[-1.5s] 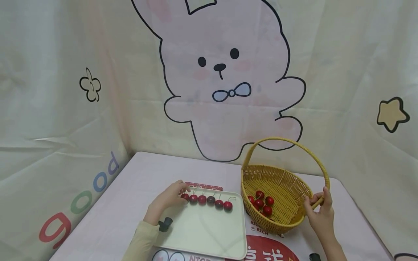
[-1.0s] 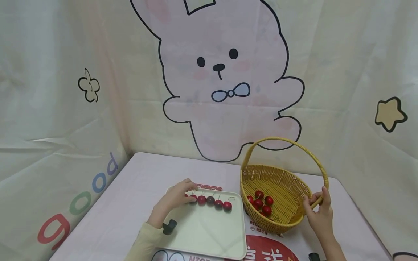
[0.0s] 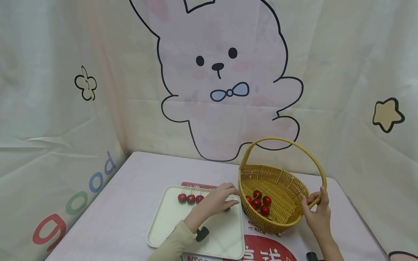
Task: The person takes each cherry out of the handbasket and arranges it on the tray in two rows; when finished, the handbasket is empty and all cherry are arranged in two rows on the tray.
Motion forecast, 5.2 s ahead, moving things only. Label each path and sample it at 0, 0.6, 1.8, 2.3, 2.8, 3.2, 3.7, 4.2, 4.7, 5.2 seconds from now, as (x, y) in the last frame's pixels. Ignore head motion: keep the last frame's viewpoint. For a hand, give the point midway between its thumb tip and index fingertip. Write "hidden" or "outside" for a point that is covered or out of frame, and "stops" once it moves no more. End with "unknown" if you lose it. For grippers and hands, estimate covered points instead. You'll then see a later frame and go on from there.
red cherry: (265, 210) (265, 210) hidden (267, 211) (268, 209) (266, 205) (262, 202) (250, 196) (228, 190) (208, 189)
left hand: (243, 201) (266, 202) (274, 216) (273, 215) (274, 213) (272, 209) (269, 207) (258, 202) (235, 194) (213, 193)

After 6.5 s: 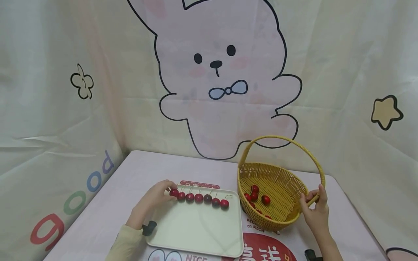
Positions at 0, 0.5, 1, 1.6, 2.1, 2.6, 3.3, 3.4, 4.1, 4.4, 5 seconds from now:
left hand: (178, 195) (177, 199) (177, 198) (176, 197) (182, 193) (203, 193) (241, 197) (246, 196) (261, 188) stops

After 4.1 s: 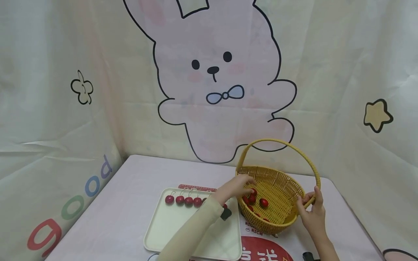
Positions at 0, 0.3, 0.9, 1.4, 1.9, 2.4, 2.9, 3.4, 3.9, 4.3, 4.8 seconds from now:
red cherry: (253, 192) (253, 192) (253, 192) (254, 191) (257, 189) (255, 189) (248, 191) (239, 194) (230, 204) (222, 218) (220, 223)
left hand: (259, 190) (259, 188) (260, 192) (259, 194) (263, 192) (262, 193) (255, 194) (246, 197) (236, 207) (228, 221) (225, 227)

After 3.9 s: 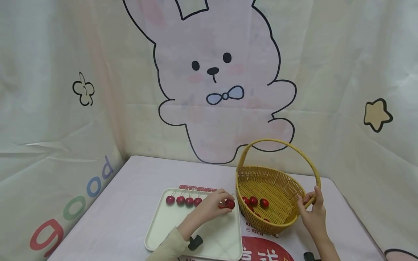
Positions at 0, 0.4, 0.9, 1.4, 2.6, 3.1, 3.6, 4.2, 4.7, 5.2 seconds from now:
red cherry: (230, 204) (222, 218) (220, 223) stops
left hand: (236, 207) (228, 221) (225, 228) (226, 229) (224, 227) (226, 225) (231, 218) (254, 203) (267, 202) (270, 200)

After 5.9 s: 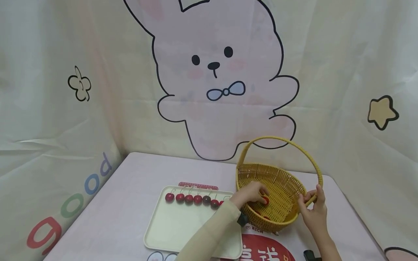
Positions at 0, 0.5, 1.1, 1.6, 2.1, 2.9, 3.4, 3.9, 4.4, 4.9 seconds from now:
red cherry: (265, 200) (265, 201) (267, 198) (268, 191) (259, 193) (243, 200) (226, 207) (214, 215) (212, 220) (213, 221)
left hand: (272, 201) (271, 204) (274, 201) (275, 193) (267, 194) (250, 202) (233, 210) (220, 218) (217, 224) (217, 224)

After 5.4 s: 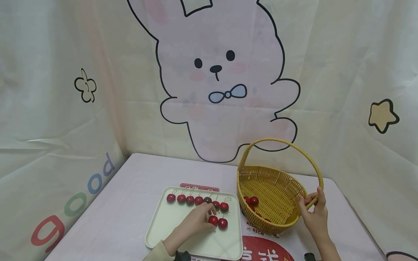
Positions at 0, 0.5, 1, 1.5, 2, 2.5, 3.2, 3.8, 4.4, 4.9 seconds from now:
red cherry: (254, 201) (254, 201) (254, 201) (254, 201) (254, 201) (254, 201) (254, 203) (255, 202) (258, 199) (263, 193)
left hand: (218, 223) (221, 219) (232, 211) (250, 203) (263, 200) (264, 197) (263, 200) (260, 204) (263, 201) (268, 195)

